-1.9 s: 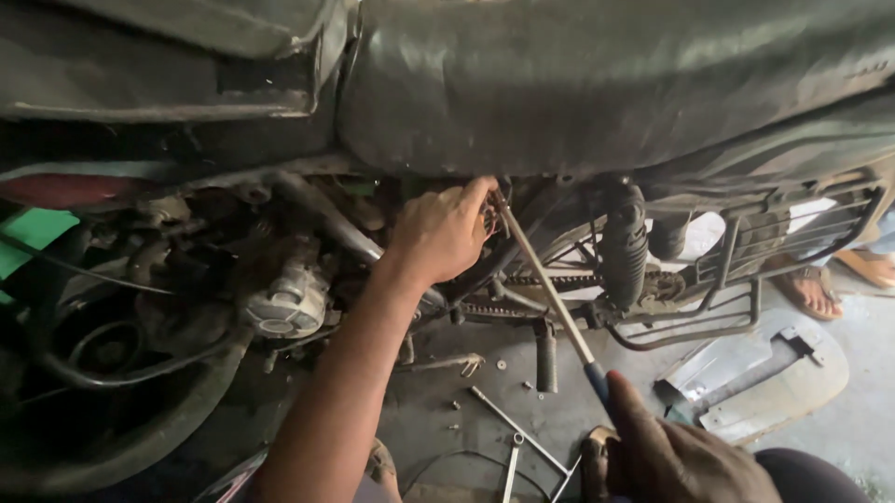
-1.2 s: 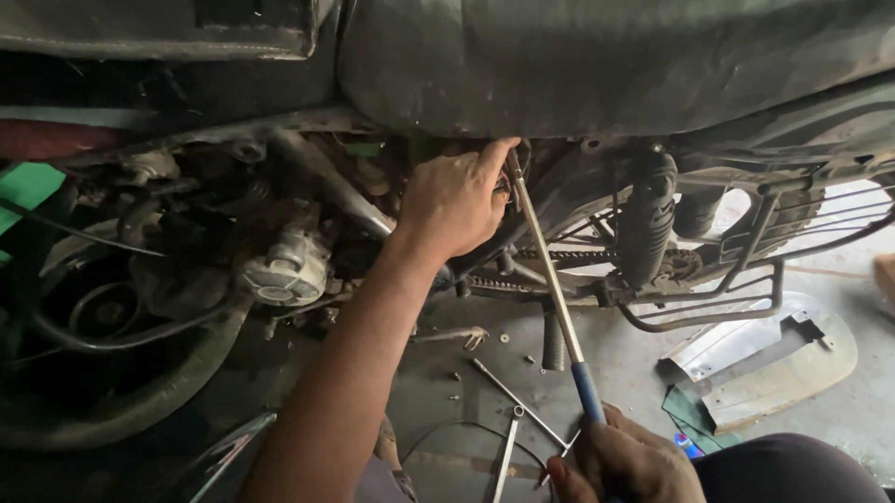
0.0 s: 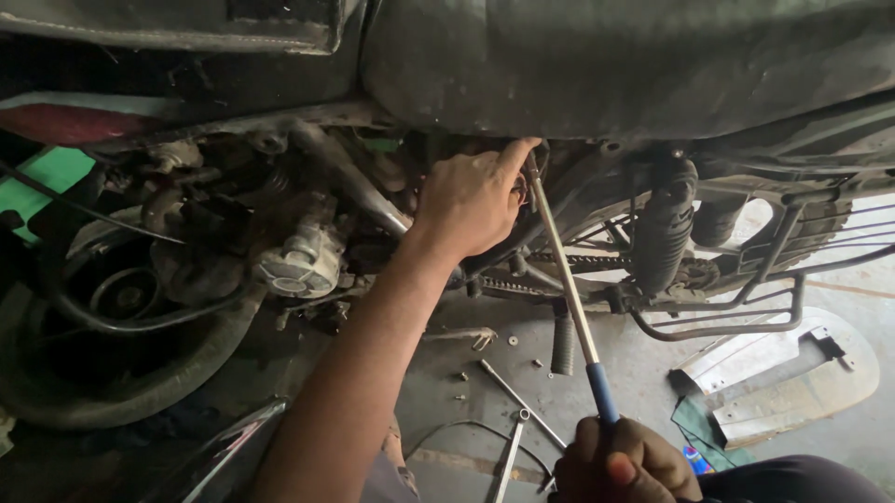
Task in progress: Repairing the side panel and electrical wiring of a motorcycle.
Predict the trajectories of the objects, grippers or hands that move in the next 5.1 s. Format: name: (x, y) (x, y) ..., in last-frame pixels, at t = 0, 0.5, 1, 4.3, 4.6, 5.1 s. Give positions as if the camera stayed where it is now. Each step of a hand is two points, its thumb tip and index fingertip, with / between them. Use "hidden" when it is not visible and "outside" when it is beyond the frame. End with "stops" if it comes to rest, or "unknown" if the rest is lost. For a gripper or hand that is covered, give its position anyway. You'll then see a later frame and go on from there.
long screwdriver with blue handle: (576, 307) (575, 307) (582, 310) (487, 308) (479, 306) (483, 301)
left hand: (518, 188)/(532, 136) (517, 186)/(529, 134) (521, 189)/(532, 136) (435, 168)/(442, 144) stops
right hand: (627, 463)/(629, 491) (635, 460)/(633, 485) (627, 477)/(642, 501) (499, 468)/(509, 464) (480, 463)/(484, 453) (478, 470)/(513, 469)

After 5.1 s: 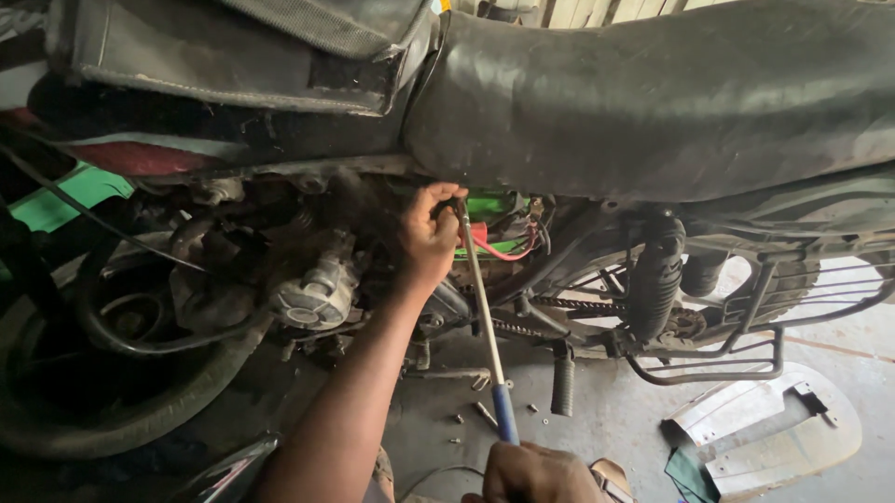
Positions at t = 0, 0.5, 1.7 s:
right hand: (479, 494)/(513, 494) (476, 495)/outside unknown

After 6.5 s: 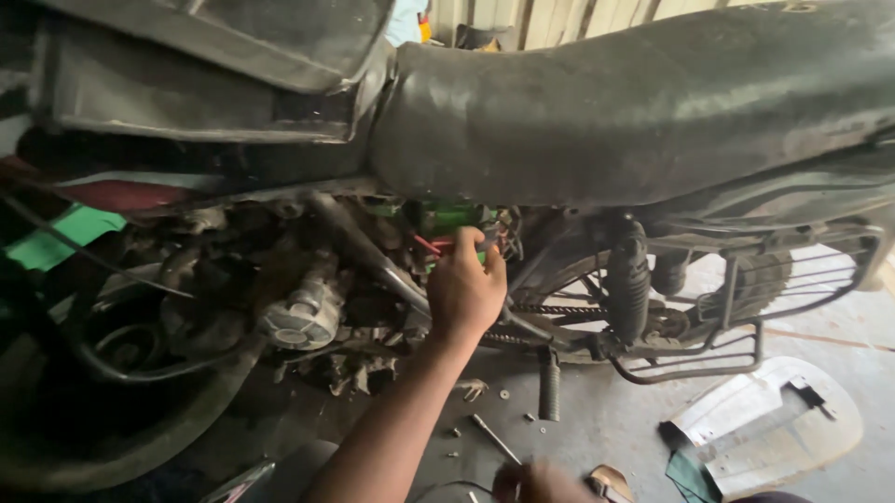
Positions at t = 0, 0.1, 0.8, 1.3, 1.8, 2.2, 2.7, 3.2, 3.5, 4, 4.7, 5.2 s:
small grey electrical module with leads: (488, 240) (488, 239) (484, 238) (481, 237) (476, 246) (502, 250) (517, 245) (531, 241) (540, 238) (495, 289) (484, 283) (477, 266)
left hand: (493, 249)/(479, 239) (488, 251)/(477, 236) (477, 239)/(460, 230) (473, 249)/(461, 232) (471, 253)/(461, 241) (471, 255)/(468, 236) (473, 263)/(464, 245) (474, 258)/(476, 223) (453, 251)/(463, 240) (487, 268)/(502, 275) (470, 264)/(482, 265) (473, 275)/(489, 271)

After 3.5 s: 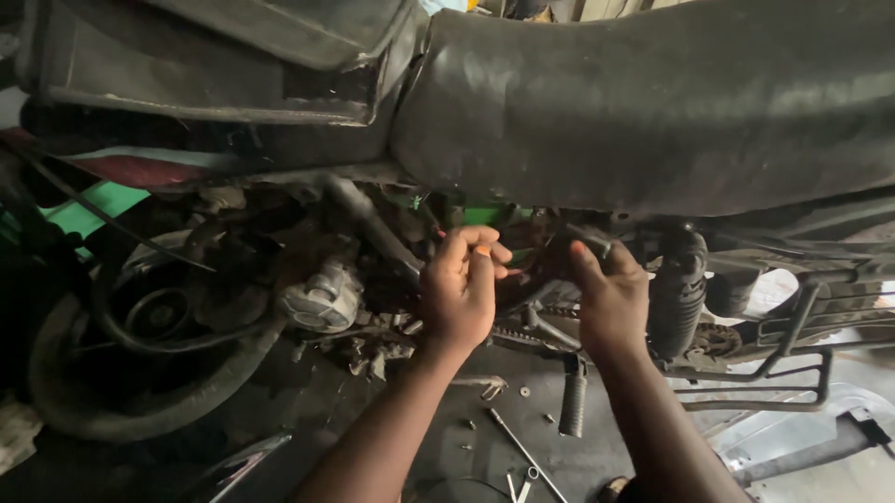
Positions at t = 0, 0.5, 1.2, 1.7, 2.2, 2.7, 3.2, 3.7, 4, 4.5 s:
small grey electrical module with leads: (587, 240) (529, 292) (517, 284) (511, 265) (536, 276) (524, 279) (517, 299) (505, 295) (527, 291) (525, 286)
left hand: (485, 247)/(499, 235) (522, 267)/(538, 275) (504, 261)/(517, 263) (506, 273)/(524, 270) (514, 273)/(515, 266) (520, 275)/(518, 262) (507, 268)/(505, 269) (492, 284)/(504, 269) (507, 292)/(521, 262) (516, 285)/(516, 265)
right hand: (572, 246)/(570, 233) (535, 320)/(533, 281) (553, 290)/(551, 291) (516, 290)/(521, 259) (555, 284)/(571, 255) (535, 305)/(543, 276) (517, 316)/(525, 288) (527, 310)/(524, 290) (554, 297)/(545, 282) (548, 308)/(538, 294)

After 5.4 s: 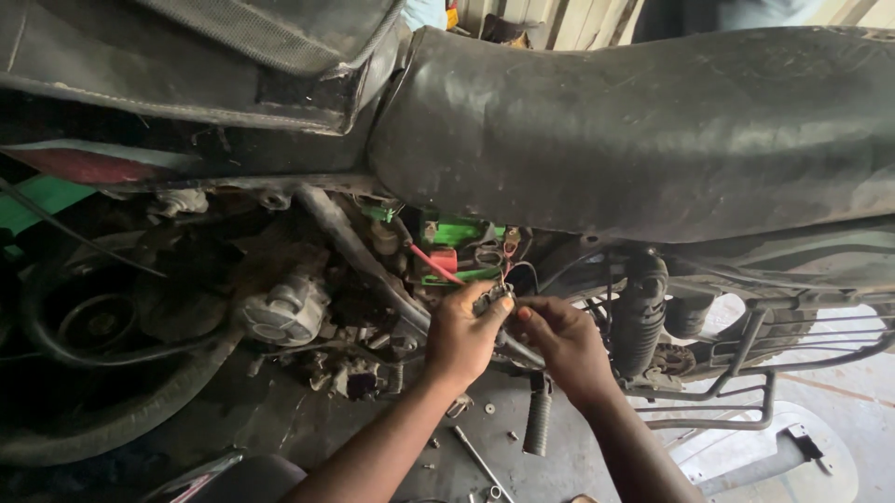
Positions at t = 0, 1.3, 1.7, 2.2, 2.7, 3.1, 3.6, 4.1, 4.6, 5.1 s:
small grey electrical module with leads: (495, 299) (500, 300) (507, 306) (494, 336) (498, 341) (498, 341) (499, 341) (495, 360) (494, 366) hidden
thin black wire: (529, 270) (527, 272) (527, 274) (522, 276) (519, 282) (517, 283) (516, 281) (531, 278) (525, 274) (530, 271)
left hand: (507, 299)/(504, 291) (499, 304)/(497, 278) (497, 303)/(500, 282) (483, 304)/(498, 319) (506, 296)/(515, 303) (507, 299)/(515, 312) (503, 284)/(511, 303) (513, 312)/(521, 333) (512, 300)/(538, 311) (539, 349)/(526, 351)
right hand: (524, 314)/(515, 309) (511, 322)/(525, 315) (523, 313)/(531, 306) (519, 321)/(520, 328) (511, 324)/(514, 338) (513, 331)/(507, 348) (512, 345)/(516, 356) (541, 328)/(554, 296) (557, 323)/(550, 316) (545, 326)/(554, 326)

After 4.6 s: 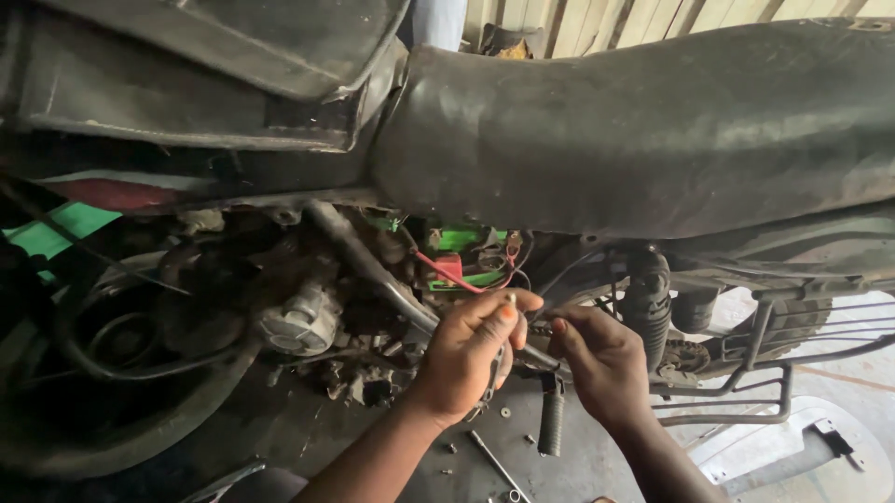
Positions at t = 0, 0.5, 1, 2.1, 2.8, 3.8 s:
small grey electrical module with leads: (494, 372) hidden hidden hidden (599, 407) (593, 379)
pink cloth: hidden hidden hidden (566, 417) (605, 428) (587, 420)
left hand: (508, 305)/(536, 315) (538, 353)/(525, 355) (522, 310)/(517, 306) (581, 379)/(582, 373) (602, 397)/(610, 394) (597, 392)/(590, 377)
right hand: (558, 326)/(551, 319) (545, 329)/(554, 329) (514, 422)/(505, 415) (594, 391)/(587, 374) (632, 379)/(595, 359) (628, 373)/(590, 353)

